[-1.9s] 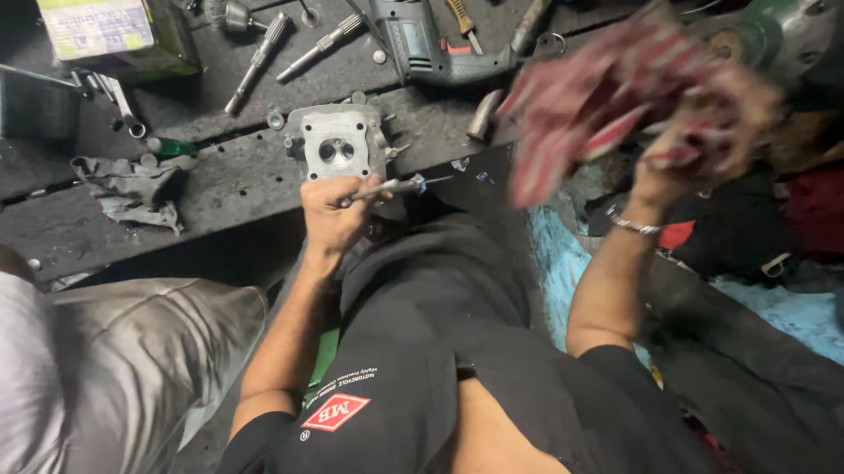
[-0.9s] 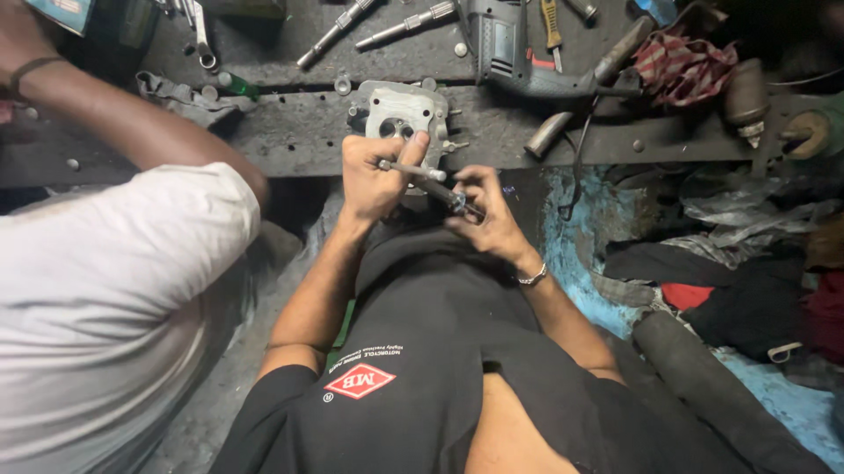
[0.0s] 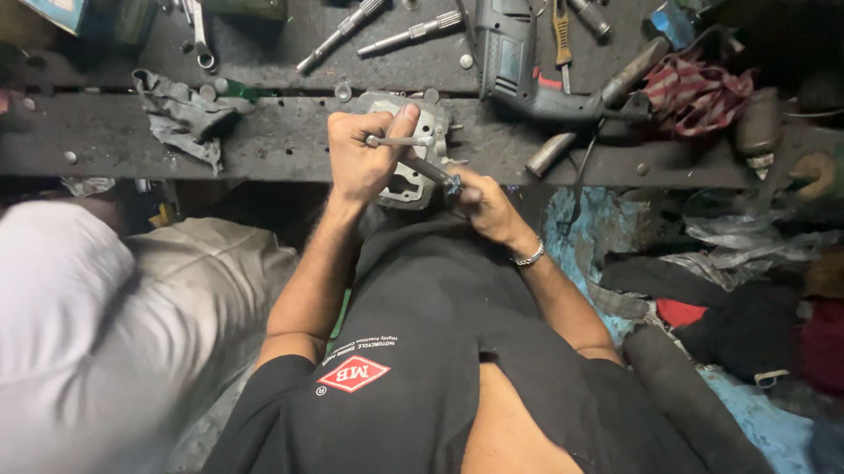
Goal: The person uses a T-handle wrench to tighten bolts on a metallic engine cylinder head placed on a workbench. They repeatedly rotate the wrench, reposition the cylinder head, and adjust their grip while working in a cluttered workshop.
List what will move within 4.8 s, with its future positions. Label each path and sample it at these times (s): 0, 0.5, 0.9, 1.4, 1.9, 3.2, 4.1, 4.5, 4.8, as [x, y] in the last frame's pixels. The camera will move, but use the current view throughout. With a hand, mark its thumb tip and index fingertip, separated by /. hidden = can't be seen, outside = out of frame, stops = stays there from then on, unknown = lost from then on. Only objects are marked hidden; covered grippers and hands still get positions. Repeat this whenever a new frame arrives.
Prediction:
steel T-handle wrench: [417, 163] [422, 132] [393, 103] [396, 119] [393, 154] [390, 189] [410, 193] [411, 197] [419, 198]
small blue cutter head: [452, 186] [462, 157] [506, 140] [483, 132] [452, 170] [455, 206] [476, 217] stops
left hand: [412, 108]/[406, 149] [415, 71]/[404, 120] [376, 49]/[379, 95] [382, 68]/[381, 109] [363, 102]/[379, 143] [360, 144]/[383, 176] [380, 144]/[399, 177] [384, 148]/[404, 180] [392, 150]/[410, 183]
right hand: [452, 203]/[441, 167] [456, 177]/[461, 134] [491, 131]/[480, 132] [495, 139]/[477, 114] [452, 188]/[461, 158] [453, 220]/[460, 203] [474, 221]/[477, 203] [475, 221]/[485, 210] [525, 206]/[473, 230]

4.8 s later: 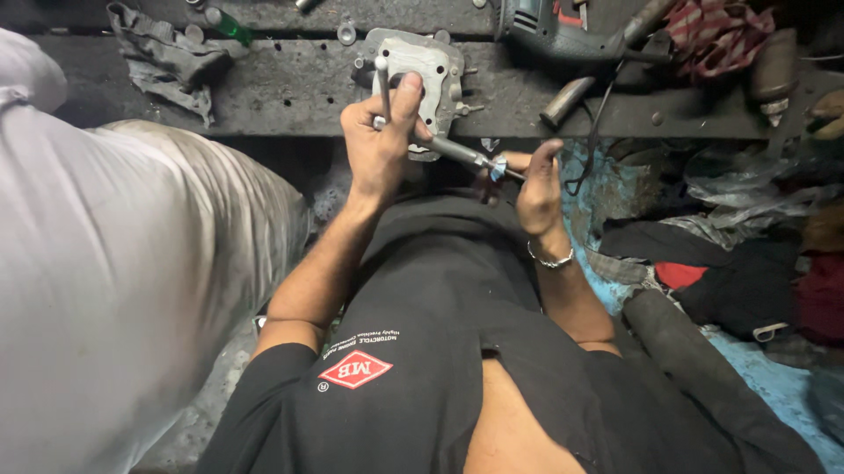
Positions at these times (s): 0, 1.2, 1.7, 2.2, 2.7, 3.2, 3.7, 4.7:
steel T-handle wrench: [437, 144] [438, 123] [443, 117] [442, 121] [572, 120] [583, 125] [573, 115] [466, 136]
metal engine cylinder head: [411, 95] [411, 95] [411, 95] [411, 95] [411, 95] [411, 95] [434, 113] [430, 98]
small blue cutter head: [497, 169] [491, 146] [495, 139] [493, 144] [616, 55] [622, 72] [579, 67] [438, 105]
left hand: [411, 85]/[426, 127] [417, 59]/[428, 105] [427, 55]/[434, 101] [422, 59]/[432, 105] [520, 179]/[528, 116] [459, 143]/[396, 67] [445, 185]/[458, 103] [414, 83]/[413, 75]
right hand: [552, 147]/[489, 182] [526, 119]/[487, 160] [530, 113]/[484, 161] [541, 117]/[503, 176] [580, 167]/[580, 68] [585, 163]/[592, 84] [563, 129]/[562, 87] [477, 158]/[458, 113]

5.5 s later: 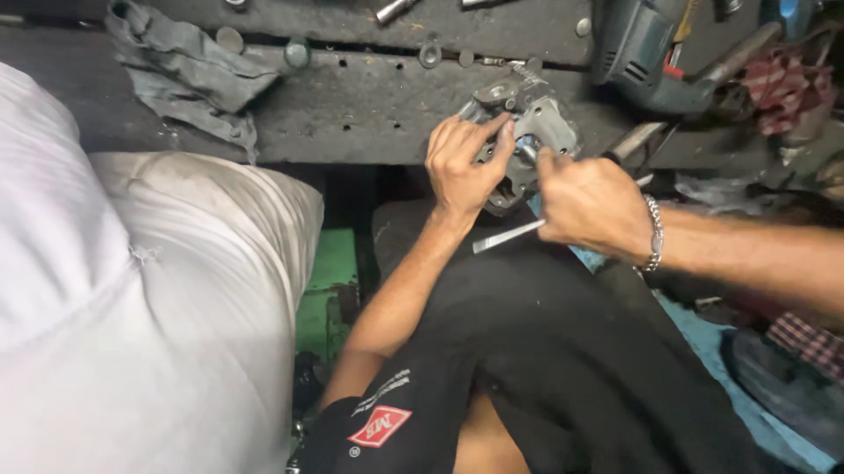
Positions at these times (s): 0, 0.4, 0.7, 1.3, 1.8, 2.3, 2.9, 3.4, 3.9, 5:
steel T-handle wrench: [545, 171] [558, 174] [570, 170] [552, 149] [570, 163] [555, 152] [568, 162] [551, 150] [567, 165] [560, 136]
metal engine cylinder head: [517, 138] [515, 147] [533, 137] [533, 132] [534, 131] [534, 128] [533, 129] [536, 126] [531, 123] [516, 124]
small blue cutter head: [525, 146] [525, 139] [538, 136] [530, 126] [537, 131] [529, 125] [535, 128] [528, 121] [534, 129] [532, 121]
left hand: [508, 125]/[504, 114] [507, 121]/[501, 115] [515, 106]/[509, 97] [513, 106]/[507, 95] [515, 104]/[504, 94] [523, 108]/[506, 87] [524, 107]/[508, 87] [523, 106]/[507, 87] [520, 113]/[505, 92] [534, 204]/[518, 190]
right hand: [549, 209]/[557, 174] [594, 155]/[562, 144] [625, 167]/[678, 114] [563, 220]/[565, 209] [645, 149]/[667, 100] [562, 225]/[567, 210] [616, 154]/[635, 110] [565, 207]/[554, 191] [626, 142]/[629, 161] [604, 102]/[586, 62]

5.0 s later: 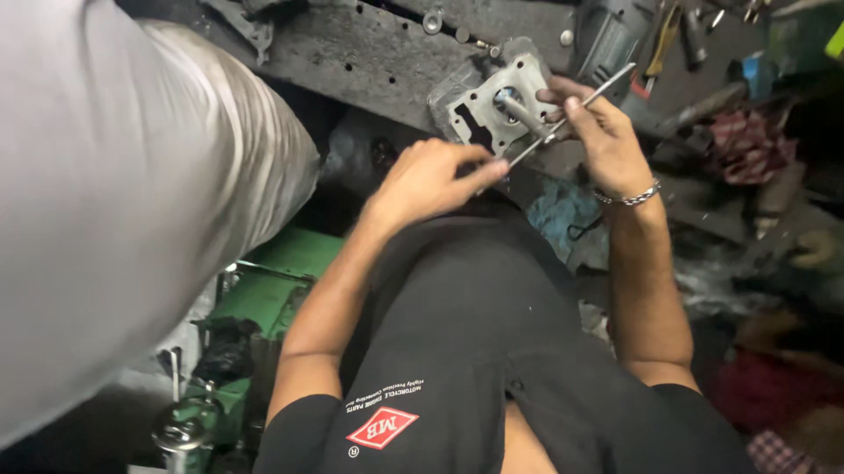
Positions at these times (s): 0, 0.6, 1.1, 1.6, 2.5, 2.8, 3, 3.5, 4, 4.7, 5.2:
steel T-handle wrench: [530, 121] [527, 125] [545, 150] [540, 143] [535, 150] [556, 163] [554, 162] [526, 135] [543, 153] [530, 137] [531, 148]
small blue cutter head: [508, 101] [506, 99] [522, 131] [521, 127] [519, 121] [515, 117] [514, 114] [509, 107] [508, 107] [508, 106] [516, 118]
left hand: [492, 167]/[484, 163] [446, 197]/[437, 211] [503, 86]/[498, 45] [652, 56]/[616, 37] [488, 208]/[480, 155] [662, 132]/[655, 108] [670, 107]/[641, 87] [466, 183]/[456, 165] [650, 67]/[654, 29] [501, 193]/[484, 205] [499, 155]/[496, 96]
right hand: [574, 101]/[567, 74] [522, 149]/[527, 115] [542, 167]/[544, 148] [607, 137]/[613, 100] [546, 197]/[547, 130] [553, 138]/[539, 145] [578, 151]/[571, 153] [527, 170]/[532, 113] [548, 160]/[529, 148] [559, 178]/[552, 110] [535, 213]/[550, 148]

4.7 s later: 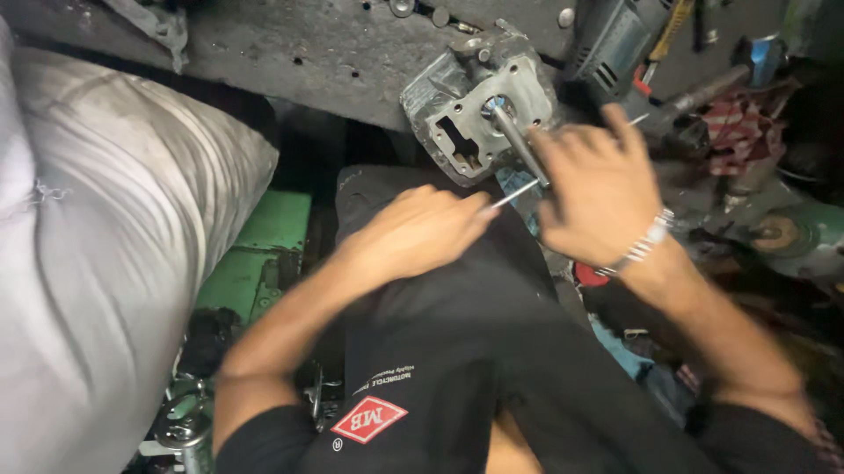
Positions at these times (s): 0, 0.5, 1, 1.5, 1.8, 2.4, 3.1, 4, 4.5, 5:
steel T-handle wrench: [521, 147] [515, 150] [538, 163] [515, 152] [518, 154] [544, 175] [520, 141] [519, 148] [505, 133] [512, 157]
left hand: [489, 211]/[468, 216] [490, 188]/[488, 120] [672, 103]/[655, 44] [440, 222]/[429, 177] [487, 196]/[481, 113] [585, 150]/[527, 136] [521, 158]/[527, 87] [458, 221]/[446, 178] [676, 94]/[694, 37] [532, 137]/[501, 120]
right hand: [552, 196]/[549, 122] [521, 218]/[538, 141] [602, 169]/[572, 137] [513, 182]/[524, 120] [536, 221]/[544, 164] [613, 178]/[660, 106] [531, 198]/[541, 155] [519, 179]/[531, 127] [530, 166]/[518, 165] [629, 173]/[662, 122]

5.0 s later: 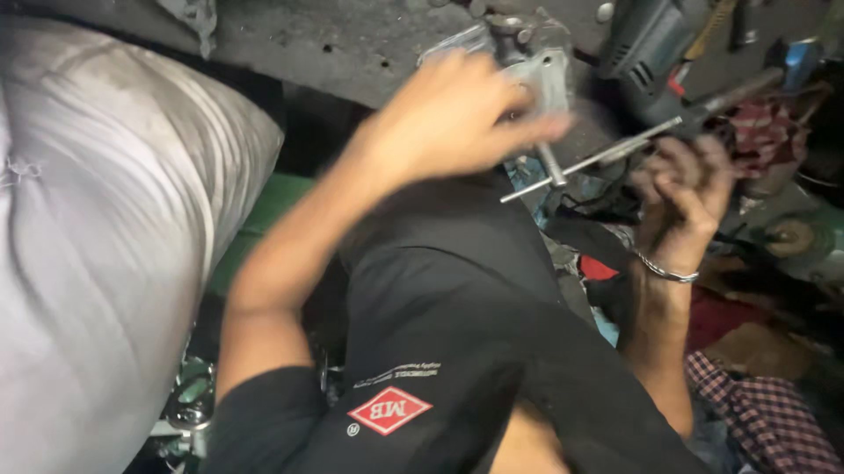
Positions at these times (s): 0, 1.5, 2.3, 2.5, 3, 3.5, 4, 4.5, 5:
steel T-handle wrench: [547, 158] [529, 136] [554, 147] [547, 139] [545, 156] [562, 161] [543, 145] [564, 159] [567, 168]
small blue cutter head: hidden [510, 94] [532, 107] [531, 108] [531, 112] [530, 110] [530, 108] hidden hidden
left hand: [571, 139]/[535, 118] [538, 45]/[542, 25] [532, 144]/[513, 139] [527, 207]/[500, 203] [501, 210]/[513, 133] [733, 130]/[719, 78] [487, 208]/[468, 195] [589, 160]/[641, 101] [661, 127]/[600, 91]
right hand: [660, 176]/[695, 125] [568, 193]/[581, 140] [657, 183]/[658, 150] [561, 199]/[564, 127] [545, 215]/[557, 134] [587, 157]/[554, 137] [547, 197]/[557, 114] [553, 185]/[557, 136] [642, 175]/[659, 127]

